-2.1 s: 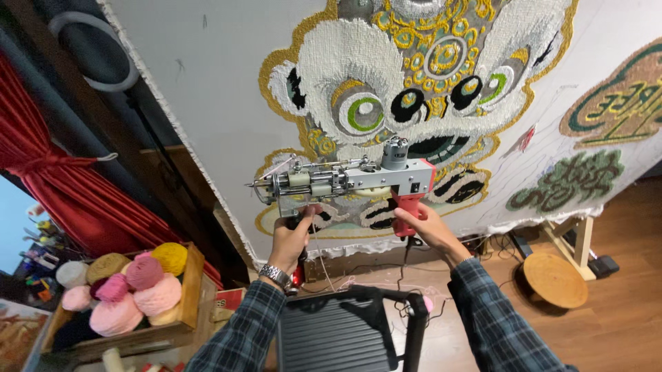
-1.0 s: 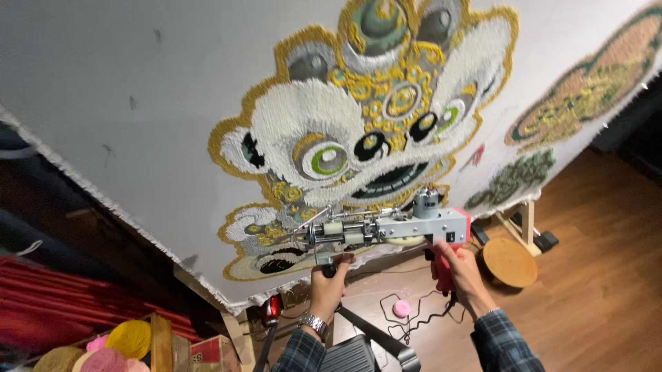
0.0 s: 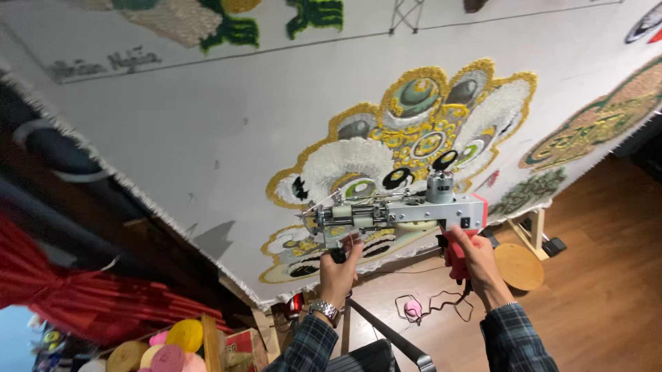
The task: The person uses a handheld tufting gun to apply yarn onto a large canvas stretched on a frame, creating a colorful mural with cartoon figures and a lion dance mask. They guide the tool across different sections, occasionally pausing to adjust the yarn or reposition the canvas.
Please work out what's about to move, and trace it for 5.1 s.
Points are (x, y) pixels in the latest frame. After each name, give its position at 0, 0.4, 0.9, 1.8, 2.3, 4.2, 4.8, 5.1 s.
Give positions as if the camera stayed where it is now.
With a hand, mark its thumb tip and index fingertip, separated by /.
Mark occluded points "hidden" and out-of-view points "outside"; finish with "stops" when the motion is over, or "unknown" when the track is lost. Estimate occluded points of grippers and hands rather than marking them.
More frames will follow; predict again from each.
grey tufting gun with red handle: (401, 213) (416, 196) (440, 146) outside outside (404, 106) (451, 137) (451, 143)
pink yarn strand: (330, 365) (330, 365) (330, 365) (330, 365) hidden hidden (512, 241) hidden
left hand: (361, 244)/(360, 254) (380, 224)/(378, 229) (404, 170)/(399, 175) outside/(270, 1) outside (318, 114)/(316, 113) (375, 168)/(385, 162) (381, 171)/(387, 169)
right hand: (457, 228)/(445, 242) (468, 213)/(463, 226) (500, 161)/(483, 177) outside/(407, 29) outside (437, 197)/(433, 197) (534, 209)/(547, 223) (524, 209)/(535, 223)

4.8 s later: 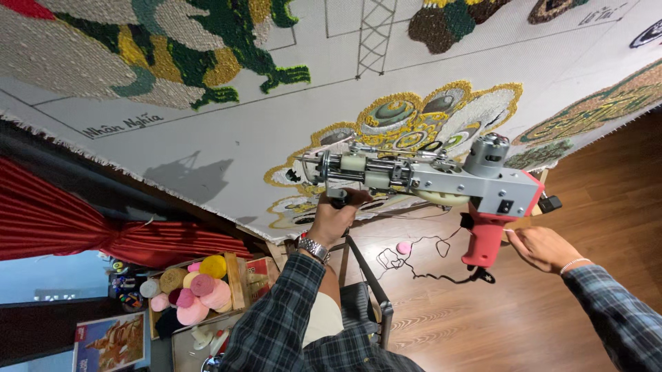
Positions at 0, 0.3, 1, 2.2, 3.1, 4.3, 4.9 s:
grey tufting gun with red handle: (429, 181) (431, 180) (406, 178) (355, 235) (383, 263) (451, 193) (425, 185)
black step ladder: (359, 307) (359, 307) (359, 307) (338, 309) (350, 332) (331, 300) (331, 300)
pink yarn strand: (507, 230) hidden hidden hidden hidden (417, 248) (431, 189)
left hand: (358, 201)/(367, 197) (365, 200)/(371, 198) (361, 200)/(363, 203) (323, 253)/(324, 249) (355, 284)/(358, 283) (424, 224)/(423, 222) (407, 217)/(406, 215)
right hand: (509, 233)/(519, 244) (502, 228)/(511, 240) (459, 207)/(451, 210) (381, 290)/(384, 279) (379, 301)/(383, 297) (434, 244)/(416, 225) (484, 184)/(492, 181)

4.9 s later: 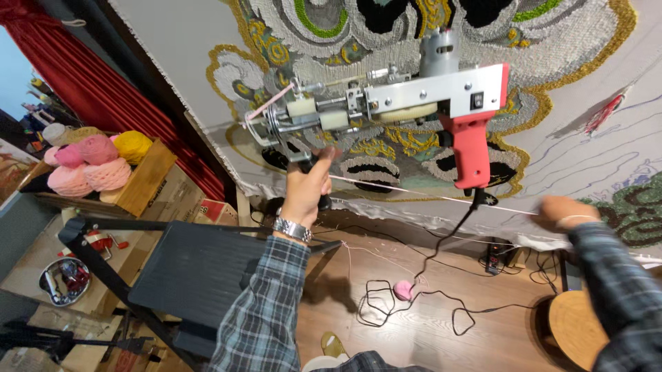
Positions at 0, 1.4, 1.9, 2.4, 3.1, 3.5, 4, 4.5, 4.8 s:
grey tufting gun with red handle: (388, 100) (416, 111) (418, 109) (429, 106) (407, 217) (431, 340) outside outside outside
pink yarn strand: (434, 196) (540, 165) (525, 183) (369, 216) stops
left hand: (330, 154)/(334, 156) (378, 156)/(379, 156) (378, 152)/(381, 153) (380, 158)/(382, 155) (337, 276)/(341, 272) outside outside outside outside
right hand: (529, 218)/(546, 218) (651, 119)/(624, 125) (611, 166)/(599, 168) (515, 154)/(502, 156) (543, 259)/(477, 251) (512, 363)/(479, 353) outside outside outside

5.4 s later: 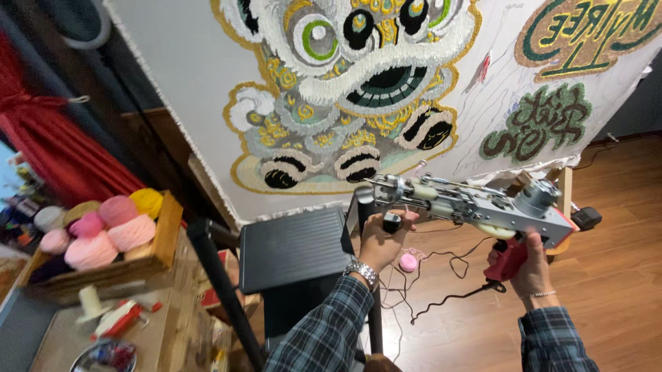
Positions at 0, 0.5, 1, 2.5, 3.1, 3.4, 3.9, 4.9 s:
grey tufting gun with red handle: (478, 210) (457, 143) (381, 134) (470, 149) (465, 195) (440, 175) (424, 132) (419, 150)
pink yarn strand: (372, 205) (372, 205) (372, 205) hidden hidden (485, 102) (511, 89) (487, 83)
left hand: (412, 219)/(416, 215) (392, 136)/(390, 139) (335, 131)/(336, 136) (412, 145)/(412, 151) (472, 171)/(472, 178) (469, 162)/(471, 168) (480, 116)/(485, 121) (453, 122)/(454, 129)
right hand: (538, 237)/(510, 229) (512, 177)/(491, 175) (422, 157)/(415, 163) (553, 163)/(494, 171) (498, 134)/(495, 127) (490, 109)/(482, 119) (516, 71)/(521, 76) (462, 82)/(462, 92)

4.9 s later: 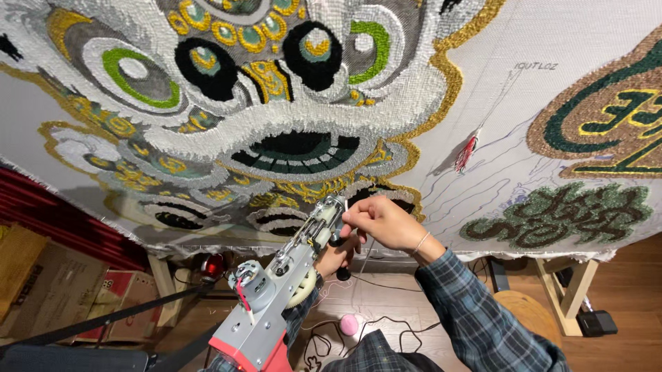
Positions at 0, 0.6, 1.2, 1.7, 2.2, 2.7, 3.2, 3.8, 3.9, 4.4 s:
grey tufting gun with red handle: (284, 274) (286, 279) (328, 290) (337, 289) (346, 277) (345, 297) (340, 298) (337, 297) (338, 297) (347, 302)
pink yarn strand: (366, 253) (355, 250) (364, 267) (367, 263) (370, 245) (383, 216) (364, 228) (366, 237) stops
left hand: (358, 237)/(359, 246) (342, 254)/(340, 253) (338, 251)/(331, 238) (330, 229)/(319, 230) (336, 210)/(327, 208) (335, 232)/(326, 235) (331, 236)/(328, 222) (327, 240)/(323, 232) (327, 239)/(325, 230) (321, 240)/(336, 216)
right hand: (346, 216)/(346, 230) (335, 211)/(335, 228) (352, 227)/(353, 238) (367, 224)/(361, 220) (375, 202)/(372, 202) (403, 197)/(398, 198) (362, 220)/(360, 220) (420, 178)/(419, 178) (459, 148)/(469, 147) (481, 111)/(486, 113)

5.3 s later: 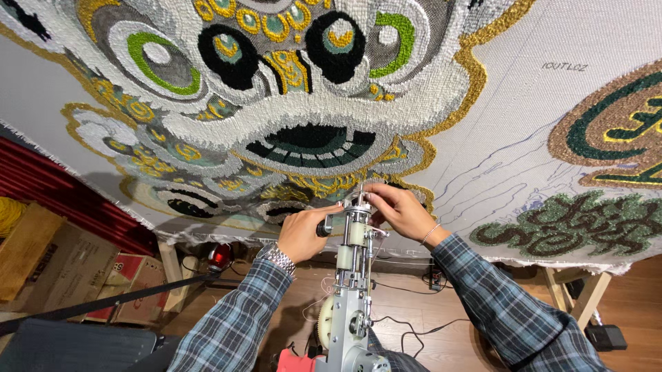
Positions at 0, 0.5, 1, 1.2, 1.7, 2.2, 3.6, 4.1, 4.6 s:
wire yarn threader with red tassel: (362, 189) (360, 191) (358, 192) (359, 194) (357, 193) (351, 153) (320, 156) (315, 168) (311, 186)
right hand: (371, 201)/(364, 195) (372, 202)/(370, 200) (362, 206)/(359, 199) (364, 203)/(360, 199) (365, 211)/(356, 204) (362, 177)/(346, 173) (347, 177)/(351, 184) (350, 179)/(351, 185) (351, 181)/(351, 186)

